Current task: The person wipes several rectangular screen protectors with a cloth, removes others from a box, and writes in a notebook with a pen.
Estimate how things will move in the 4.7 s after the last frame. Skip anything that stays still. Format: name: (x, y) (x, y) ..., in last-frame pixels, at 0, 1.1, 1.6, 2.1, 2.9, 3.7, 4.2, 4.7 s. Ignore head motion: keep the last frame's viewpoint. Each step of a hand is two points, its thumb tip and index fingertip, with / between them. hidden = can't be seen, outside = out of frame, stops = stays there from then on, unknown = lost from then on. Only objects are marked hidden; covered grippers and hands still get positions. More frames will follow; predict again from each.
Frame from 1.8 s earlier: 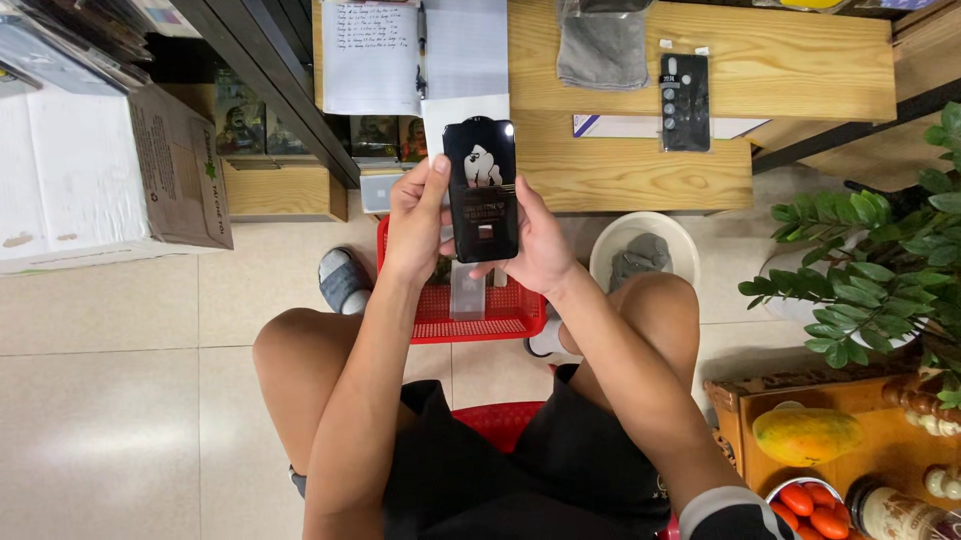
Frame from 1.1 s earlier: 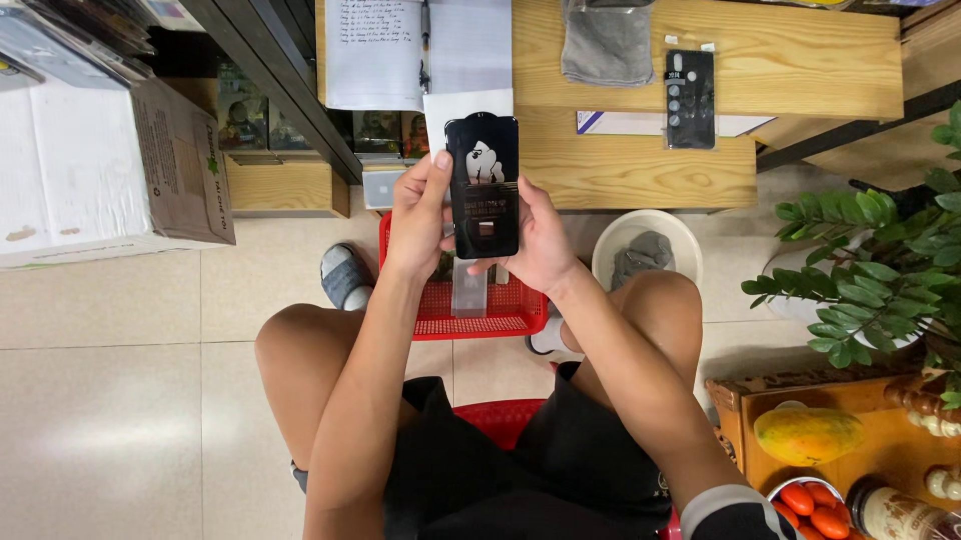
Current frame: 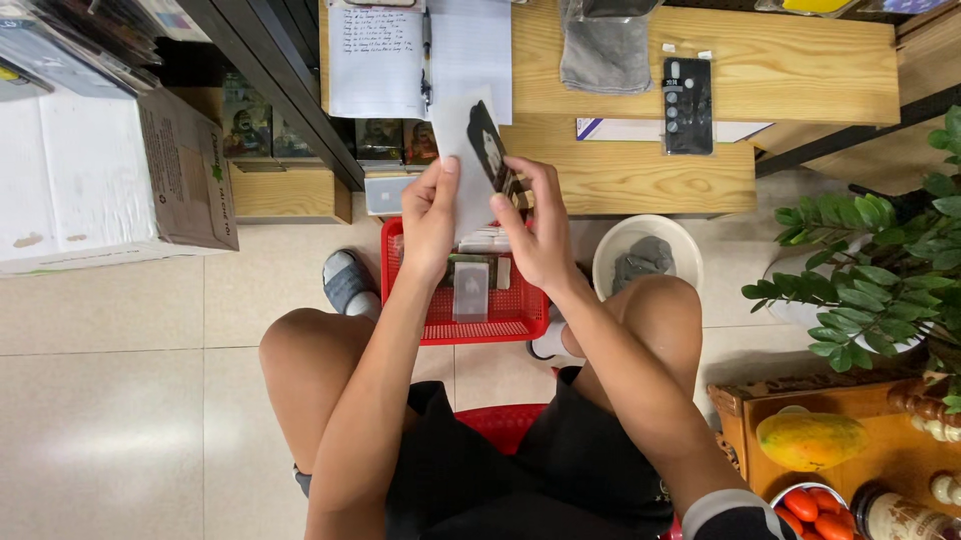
black screen protector with gorilla logo: (490, 158) (478, 163) (477, 164) (479, 162) (561, 143) (575, 148) (566, 165) (565, 183)
white translucent sleeve: (463, 168) (442, 148) (440, 149) (441, 147) (472, 201) (513, 239) (518, 261) (517, 265)
left hand: (450, 155)/(478, 167) (452, 152)/(468, 170) (453, 154)/(466, 172) (454, 156)/(469, 171) (463, 168)/(471, 197) (519, 223)/(506, 248) (532, 236)/(521, 260) (529, 235)/(523, 255)
right hand: (500, 197)/(509, 159) (514, 192)/(517, 154) (513, 195)/(517, 156) (515, 193)/(519, 158) (563, 162)/(558, 119) (625, 152)/(558, 125) (608, 170)/(558, 135) (655, 145)/(602, 101)

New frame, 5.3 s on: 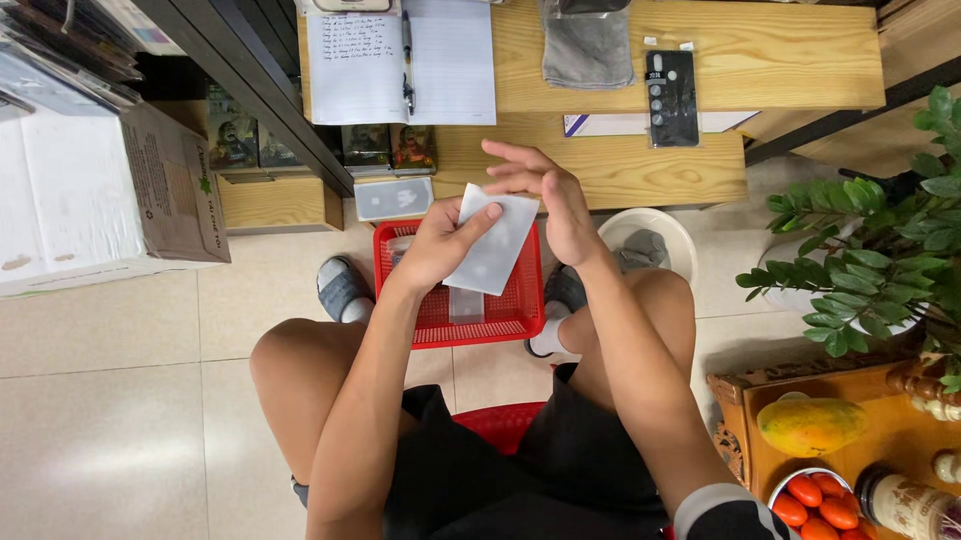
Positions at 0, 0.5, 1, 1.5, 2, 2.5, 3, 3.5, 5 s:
white translucent sleeve: (490, 241) (482, 216) (477, 227) (470, 301) (465, 294) stops
white translucent sleeve: (393, 198) (393, 198) (393, 198) (393, 198) (393, 198) (393, 198) (395, 194) (407, 195) (496, 211)
left hand: (504, 209)/(500, 231) (495, 197)/(500, 196) (442, 172)/(441, 152) (447, 187)/(454, 180) (497, 214)/(501, 209) (512, 221)/(513, 229) (513, 225)/(510, 237) (497, 213)/(488, 183) (489, 243)/(481, 180)
right hand: (558, 176)/(485, 191) (502, 185)/(490, 176) (486, 203)/(479, 200) (472, 279)/(471, 285) (435, 252)/(437, 257) (415, 208)/(431, 209) (437, 199)/(444, 202) (477, 184)/(490, 185) (549, 180)/(544, 181)

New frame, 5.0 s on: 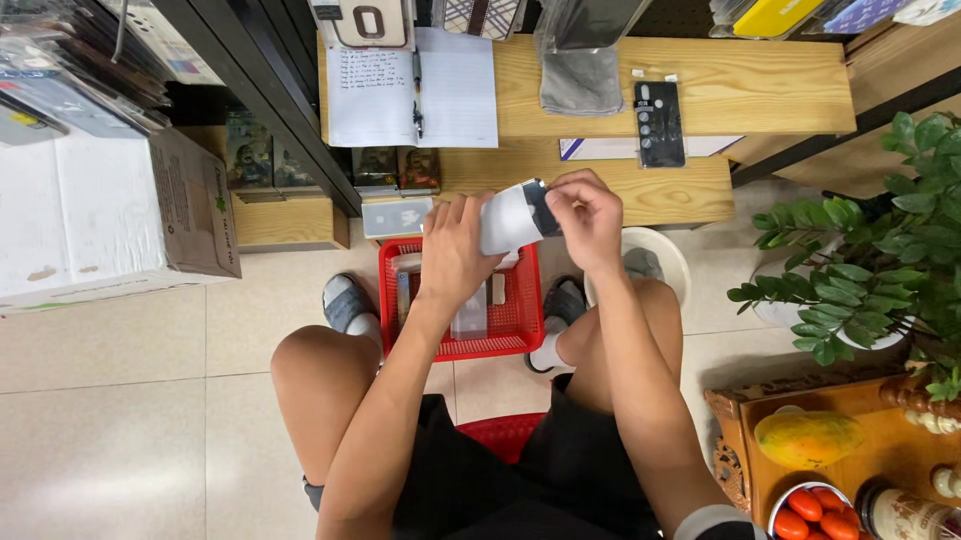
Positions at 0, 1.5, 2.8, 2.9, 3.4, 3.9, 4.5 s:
black screen protector with gorilla logo: (541, 208) (506, 221) (495, 221) (495, 222) (496, 223) (496, 222) (503, 217)
white translucent sleeve: (503, 222) (474, 164) (462, 160) stops
left hand: (495, 253)/(488, 195) (476, 196)/(479, 184) (468, 191)/(467, 183) (466, 192)/(467, 185) (467, 191)/(468, 186) (465, 192)/(468, 189) (469, 194)/(472, 194)
right hand: (551, 195)/(546, 196) (540, 199)/(500, 198) (521, 206)/(481, 209) (521, 206)/(481, 209) (525, 210)/(476, 210) (526, 212)/(476, 213) (535, 203)/(486, 207)

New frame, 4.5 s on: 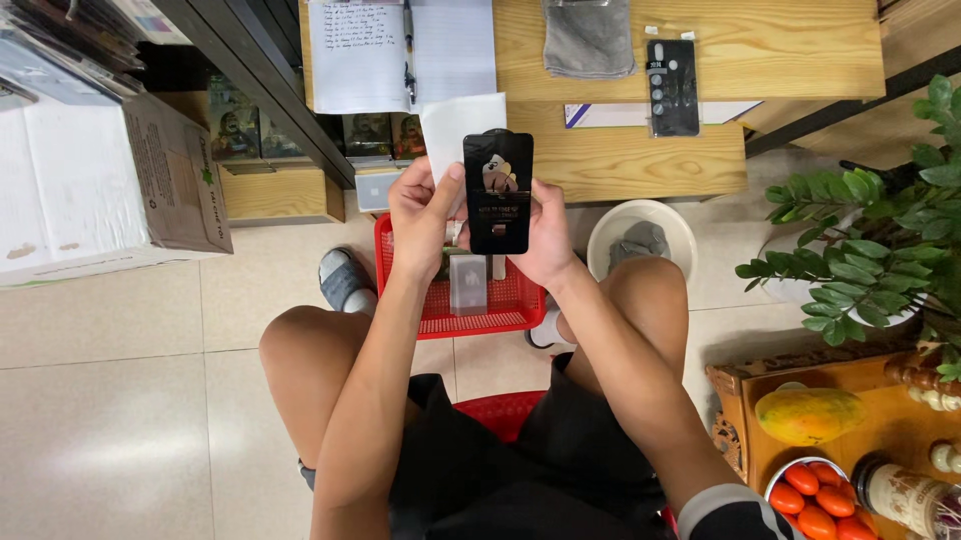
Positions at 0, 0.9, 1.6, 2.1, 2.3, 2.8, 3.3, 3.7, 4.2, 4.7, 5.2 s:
black screen protector with gorilla logo: (499, 192) (475, 160) (476, 164) (476, 164) (478, 163) (496, 166) (564, 145) (595, 143) (560, 151) (545, 184) hidden
white translucent sleeve: (452, 135) (440, 154) (438, 152) (437, 150) (436, 151) (463, 186) (479, 197) (508, 225) (510, 259) (510, 257) (488, 220)
left hand: (462, 166)/(465, 166) (452, 162)/(461, 145) (454, 163)/(463, 145) (453, 164)/(463, 151) (453, 163)/(462, 148) (481, 178)/(478, 164) (480, 179)/(481, 194) (512, 220)/(509, 231) (534, 238)/(527, 251) (531, 235)/(527, 247) (501, 195)/(500, 204)
right hand: (533, 177)/(479, 180) (508, 179)/(511, 141) (513, 183)/(514, 153) (512, 185)/(514, 157) (514, 184)/(516, 155) (496, 191)/(526, 145) (566, 164)/(563, 130) (644, 146)/(585, 119) (608, 151)/(553, 123) (626, 145)/(571, 123) (504, 190)/(502, 179)

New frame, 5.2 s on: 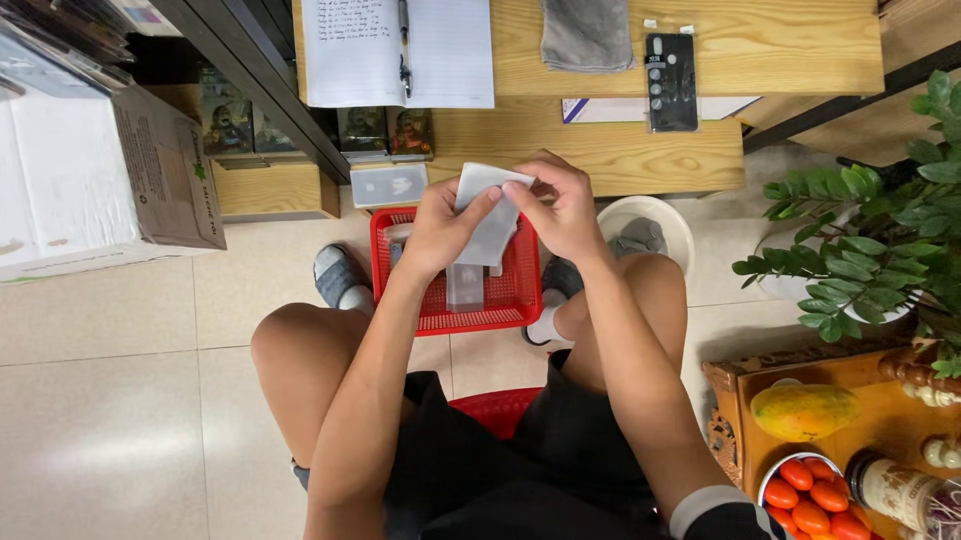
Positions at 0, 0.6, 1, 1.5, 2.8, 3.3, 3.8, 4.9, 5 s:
white translucent sleeve: (486, 216) (480, 252) (471, 268) (462, 284) stops
white translucent sleeve: (389, 185) (389, 185) (389, 185) (389, 185) (426, 177) (467, 202) (466, 198) (473, 192) (478, 196)
left hand: (501, 191)/(500, 200) (445, 164)/(467, 181) (466, 194)/(481, 204) (505, 246)/(505, 259) (491, 196)/(479, 174) (469, 231)/(470, 163) (470, 228)/(467, 159) (515, 222)/(473, 145) (521, 238)/(481, 149)
right hand: (504, 186)/(502, 174) (487, 240)/(483, 233) (479, 268)/(477, 266) (438, 213)/(436, 214) (450, 177)/(461, 175) (488, 200)/(497, 202) (506, 189)/(495, 180) (517, 188)/(513, 114) (515, 178)/(523, 104)

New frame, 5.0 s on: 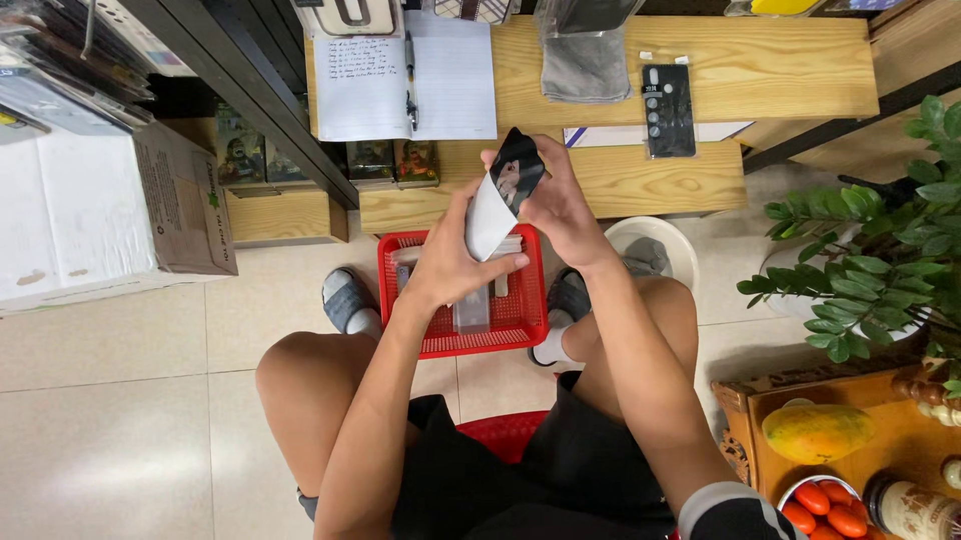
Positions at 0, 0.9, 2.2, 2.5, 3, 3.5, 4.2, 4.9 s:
black screen protector with gorilla logo: (514, 175) (492, 206) (486, 209) (486, 210) (489, 212) (486, 209) (475, 189) (461, 198)
white translucent sleeve: (486, 222) (444, 177) (437, 175) (437, 175) (437, 176) (434, 176) (450, 191) (420, 185)
left hand: (529, 262)/(489, 177) (449, 182)/(468, 208) (452, 190)/(458, 211) (453, 192)/(457, 213) (451, 192)/(454, 215) (449, 190)/(453, 214) (457, 192)/(476, 215) (436, 178)/(447, 201)
right hand: (523, 205)/(529, 135) (524, 176)/(475, 187) (522, 181)/(472, 198) (523, 183)/(473, 200) (526, 184)/(475, 201) (527, 182)/(473, 199) (469, 217)/(485, 166) (492, 213)/(494, 181)

